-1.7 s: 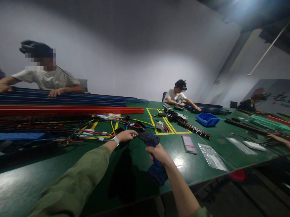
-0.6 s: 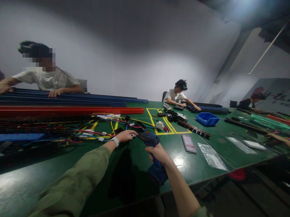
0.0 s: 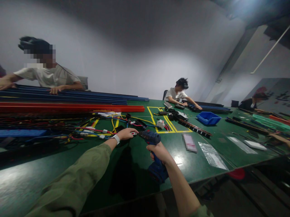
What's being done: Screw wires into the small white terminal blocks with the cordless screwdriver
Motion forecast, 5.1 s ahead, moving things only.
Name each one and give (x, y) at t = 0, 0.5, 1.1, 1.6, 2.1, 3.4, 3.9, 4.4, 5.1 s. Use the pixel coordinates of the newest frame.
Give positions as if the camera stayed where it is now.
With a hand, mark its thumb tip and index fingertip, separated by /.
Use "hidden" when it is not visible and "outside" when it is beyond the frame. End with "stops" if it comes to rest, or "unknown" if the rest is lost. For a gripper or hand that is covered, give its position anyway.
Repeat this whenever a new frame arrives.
blue cordless screwdriver: (155, 153) (155, 154) (156, 153) (155, 154) (156, 153) (156, 153) (156, 154) (165, 151) (168, 145)
right hand: (148, 148)/(148, 145) (147, 147)/(148, 144) (148, 147)/(148, 145) (148, 147)/(148, 144) (148, 147)/(148, 144) (147, 148)/(148, 145) (148, 148)/(148, 144) (160, 144)/(159, 144) (172, 151)/(178, 145)

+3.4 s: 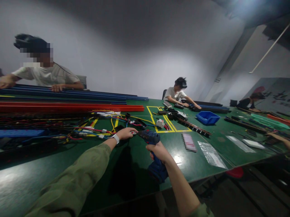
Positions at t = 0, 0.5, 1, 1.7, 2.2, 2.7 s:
blue cordless screwdriver: (155, 153) (155, 153) (165, 150) (168, 144) stops
small white terminal block with wires: (134, 133) (134, 133) (133, 133) (133, 133) (133, 134) (126, 134)
left hand: (131, 136)/(137, 132) (131, 135)/(138, 132) (132, 136)/(138, 132) (133, 135)/(138, 132) (129, 137)/(137, 134) (126, 137)/(129, 129)
right hand: (147, 147)/(148, 144) (147, 147)/(147, 143) (160, 144)/(159, 143) (172, 150)/(178, 144) (130, 142)/(136, 126) (125, 138)/(128, 128)

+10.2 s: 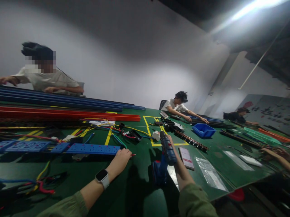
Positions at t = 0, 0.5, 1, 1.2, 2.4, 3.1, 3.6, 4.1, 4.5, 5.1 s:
blue cordless screwdriver: (164, 162) (164, 162) (164, 162) (164, 162) (164, 162) (164, 162) (164, 162) (164, 162) (163, 159) (155, 170)
small white terminal block: (156, 136) (155, 135) (176, 137) (187, 138) (138, 150) (136, 154) (137, 153) (138, 153) (136, 147) (134, 146)
blue socket strip with wires: (59, 148) (60, 147) (58, 148) (60, 148) (51, 149) (53, 150) (53, 150) (52, 150) (45, 151) (43, 151)
left hand: (130, 155)/(131, 156) (132, 154)/(132, 156) (131, 155)/(133, 156) (130, 156)/(132, 157) (128, 153)/(131, 153) (128, 156)/(130, 157) (130, 159)/(134, 152) (131, 155)/(133, 153) (130, 150)/(130, 148) (128, 149)/(129, 147)

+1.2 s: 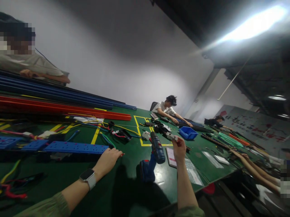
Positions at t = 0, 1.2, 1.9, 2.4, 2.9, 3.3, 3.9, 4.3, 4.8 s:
blue cordless screwdriver: (153, 159) (153, 159) (153, 159) (153, 159) (153, 159) (152, 158) (145, 168) (137, 179) (136, 179)
small white terminal block: (174, 139) (127, 150) (125, 154) (126, 153) (127, 153) (125, 146) (123, 146) (121, 146) (121, 146)
blue socket strip with wires: (39, 146) (27, 147) (29, 147) (29, 148) (26, 147) (16, 149) (12, 149) stops
left hand: (120, 155)/(122, 156) (118, 152)/(121, 153) (117, 155)/(119, 156) (119, 158)/(124, 151) (120, 155)/(122, 153) (119, 149)/(120, 148) stops
right hand: (172, 139)/(176, 137) (130, 151)/(130, 144) (126, 158)/(125, 151) (126, 158)/(126, 150) (129, 166)/(130, 154) (149, 163)/(157, 155) (138, 159)/(138, 158) (128, 169)/(129, 169) (127, 170)/(129, 169)

